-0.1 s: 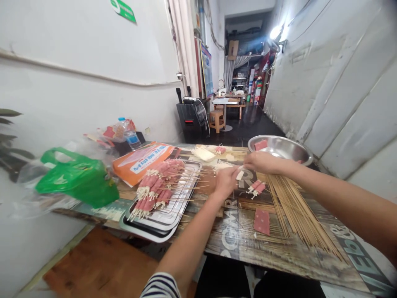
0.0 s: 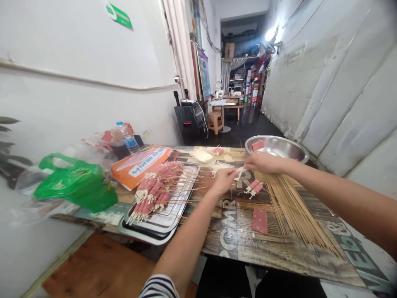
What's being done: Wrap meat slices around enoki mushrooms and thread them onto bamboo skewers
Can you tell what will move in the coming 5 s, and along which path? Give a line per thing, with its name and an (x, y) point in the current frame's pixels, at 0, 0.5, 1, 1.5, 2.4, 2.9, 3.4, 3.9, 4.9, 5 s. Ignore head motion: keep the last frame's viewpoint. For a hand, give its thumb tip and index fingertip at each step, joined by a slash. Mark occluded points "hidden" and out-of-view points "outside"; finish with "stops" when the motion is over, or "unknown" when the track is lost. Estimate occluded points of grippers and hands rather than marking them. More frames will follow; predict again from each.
small bunch of enoki mushrooms: (238, 174) (234, 178) (236, 182) (236, 183) (224, 193) (253, 191) (256, 189) (257, 198) hidden hidden
left hand: (239, 172)/(242, 175) (239, 171)/(240, 172) (238, 172)/(239, 173) (241, 173)/(239, 174) (236, 184)/(232, 187) (253, 191)/(251, 200) (259, 187)/(264, 191) (263, 202)/(267, 203) (254, 227)/(254, 224) (254, 237)/(255, 228)
right hand: (247, 165)/(250, 172) (241, 169)/(242, 171) (238, 174)/(241, 176) (237, 174)/(242, 174) (239, 175)/(230, 171) (257, 188)/(259, 189) (255, 187)/(260, 195) (261, 198)/(259, 201) (256, 231)/(252, 226) (258, 231)/(254, 229)

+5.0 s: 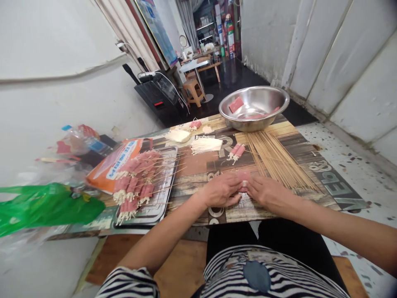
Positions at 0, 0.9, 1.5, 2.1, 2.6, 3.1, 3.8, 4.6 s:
left hand: (245, 197)/(245, 189) (244, 191)/(246, 185) (244, 184)/(248, 184) (242, 184)/(241, 183) (242, 183)/(243, 187) (242, 185)/(243, 179) (242, 182)/(243, 182) (242, 180)/(242, 180)
right hand: (249, 190)/(246, 188) (243, 182)/(246, 187) (246, 188)/(240, 185) (238, 180)/(240, 183) (242, 183)/(240, 184) unknown

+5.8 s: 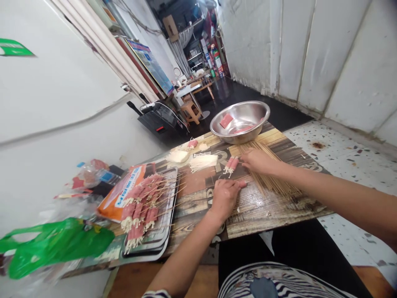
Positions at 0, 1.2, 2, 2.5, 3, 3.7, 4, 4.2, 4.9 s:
pink meat slice: (241, 185) (241, 182) (241, 183) (241, 182) (241, 183) (240, 184) (240, 183) (228, 176) (226, 179)
bamboo skewer with meat-enoki rolls: (232, 165) (256, 202) (252, 199) (251, 197) (250, 196) (247, 192) (245, 188) (233, 180) (230, 181)
left hand: (242, 187)/(244, 186) (241, 185)/(244, 182) (241, 185)/(245, 183) (241, 185)/(244, 183) (241, 185)/(244, 186) (239, 184)/(242, 191) (245, 194)/(240, 190) (233, 184)/(230, 183) (234, 186)/(227, 180)
right hand: (242, 165)/(242, 164) (280, 214)/(272, 210) (292, 225)/(276, 214) (289, 224)/(272, 211) (285, 221)/(271, 213) (274, 208)/(267, 209) (273, 207)/(265, 210) (257, 192)/(255, 199) (289, 162)/(291, 162)

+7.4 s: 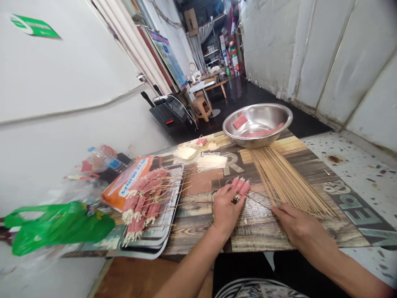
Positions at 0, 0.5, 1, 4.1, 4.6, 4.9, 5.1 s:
pink meat slice: (235, 184) (236, 183) (236, 183) (156, 153) (165, 157) (169, 159) (171, 159)
bamboo skewer with meat-enoki rolls: (241, 188) (242, 187) (242, 187) (161, 153) (169, 157) (172, 159) (173, 159)
thin bamboo skewer: (262, 205) (259, 202) (253, 200) hidden hidden hidden hidden
left hand: (242, 195)/(242, 184) (243, 195)/(243, 184) (243, 195)/(243, 182) (221, 222)/(223, 214) (226, 223)/(228, 216) unknown
right hand: (283, 217)/(269, 211) (277, 212)/(264, 207) (270, 207)/(259, 207) (191, 155)/(190, 154) unknown

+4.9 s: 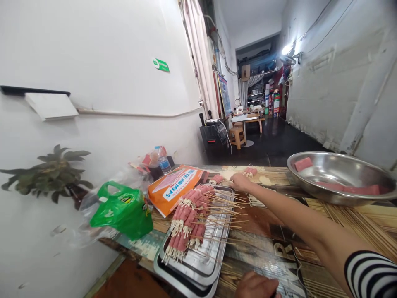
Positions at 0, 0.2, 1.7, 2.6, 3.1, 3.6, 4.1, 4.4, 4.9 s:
pink meat slice: hidden hidden hidden (306, 165) (307, 258) stops

